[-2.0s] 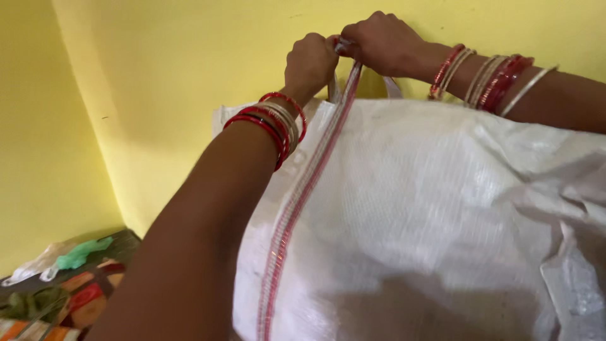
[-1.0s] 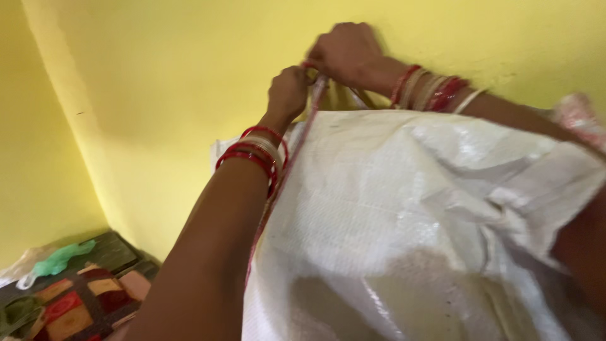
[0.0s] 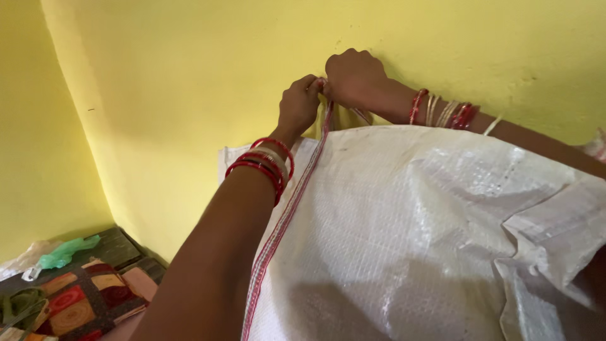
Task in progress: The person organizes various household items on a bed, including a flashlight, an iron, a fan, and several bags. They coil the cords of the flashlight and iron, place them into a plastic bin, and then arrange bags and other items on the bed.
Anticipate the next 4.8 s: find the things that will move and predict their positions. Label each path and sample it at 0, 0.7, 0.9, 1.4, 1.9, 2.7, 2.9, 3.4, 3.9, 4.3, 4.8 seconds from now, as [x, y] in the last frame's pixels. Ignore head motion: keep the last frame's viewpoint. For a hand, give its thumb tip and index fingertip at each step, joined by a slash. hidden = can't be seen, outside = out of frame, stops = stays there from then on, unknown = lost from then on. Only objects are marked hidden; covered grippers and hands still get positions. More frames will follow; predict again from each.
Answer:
white woven bag with red-striped handles: [402, 246] [415, 246] outside stops
left hand: [318, 82]/[323, 89] [323, 99]/[315, 78] [320, 105]/[311, 73] [431, 319]/[403, 232] unknown
right hand: [322, 90]/[343, 84] [361, 84]/[372, 102] [377, 67]/[389, 71] outside/[482, 330] unknown

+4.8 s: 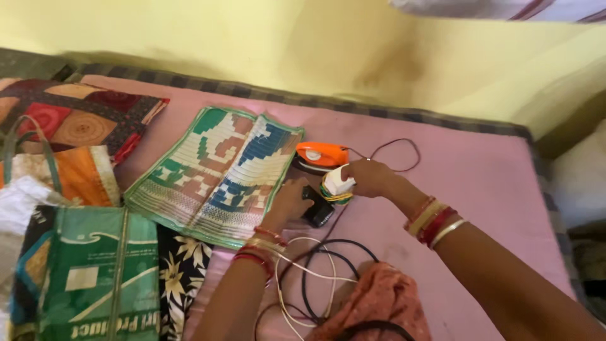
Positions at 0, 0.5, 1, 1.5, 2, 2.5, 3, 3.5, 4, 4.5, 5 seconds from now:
black flashlight with white cord: [315, 207] [317, 200] [311, 198] [346, 223] outside hidden hidden hidden outside outside outside
white socket board wrapped in green and yellow wire: [337, 185] [337, 181] [365, 181] [488, 206] hidden hidden hidden hidden outside outside outside
left hand: [311, 206]/[305, 184] [295, 208]/[300, 182] [287, 202]/[290, 183] [314, 215]/[309, 197] outside unknown
right hand: [354, 191]/[345, 179] [338, 182]/[334, 171] [382, 186]/[375, 175] [512, 224]/[495, 188] unknown

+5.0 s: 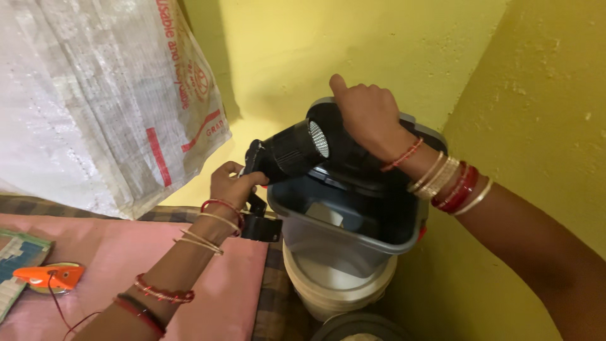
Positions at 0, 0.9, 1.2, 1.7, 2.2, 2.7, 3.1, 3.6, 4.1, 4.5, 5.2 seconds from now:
black flashlight with white cord: [287, 155] outside outside outside hidden hidden hidden hidden hidden hidden hidden
grey plastic bin lid: [371, 152] outside hidden hidden hidden hidden hidden hidden hidden hidden hidden
left hand: [265, 177]/[249, 180] outside outside outside unknown
right hand: [350, 101]/[346, 89] [141, 225]/[146, 192] outside outside outside outside unknown

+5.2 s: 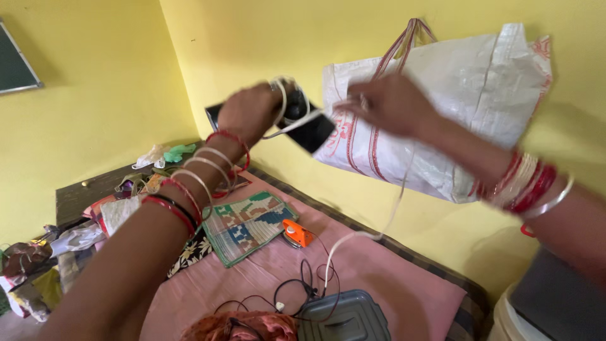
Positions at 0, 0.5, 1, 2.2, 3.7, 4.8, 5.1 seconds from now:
black flashlight with white cord: [301, 123] [337, 76] [284, 150] [333, 179] [274, 183] [317, 212] [326, 172]
left hand: [280, 101]/[287, 90] [301, 89]/[292, 61] [261, 132]/[281, 113] [300, 161]/[308, 105] [283, 151]/[278, 141] [286, 191]/[295, 179] [298, 166]/[303, 144]
right hand: [343, 111]/[357, 101] [333, 192]/[337, 199] [321, 107]/[336, 99] [334, 125]/[325, 120] [308, 157]/[317, 145] [304, 167]/[317, 162] [307, 192]/[310, 197]

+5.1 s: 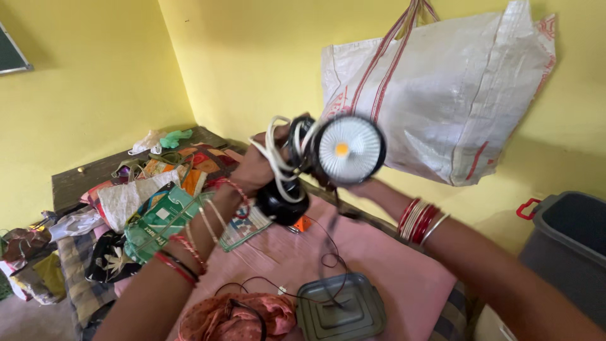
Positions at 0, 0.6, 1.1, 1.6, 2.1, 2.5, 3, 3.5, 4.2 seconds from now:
black flashlight with white cord: [327, 153] [309, 178] [436, 199] outside outside outside outside outside hidden
left hand: [297, 148]/[303, 125] [287, 159]/[291, 153] [401, 181]/[404, 171] outside outside [588, 292]/[592, 293] [586, 297]/[575, 295] [588, 290]/[575, 284] [446, 231]/[451, 223]
right hand: [307, 176]/[310, 181] [353, 194]/[343, 187] [429, 142]/[413, 144] outside outside outside [601, 274]/outside [589, 295]/[603, 295] [450, 219]/[463, 212]

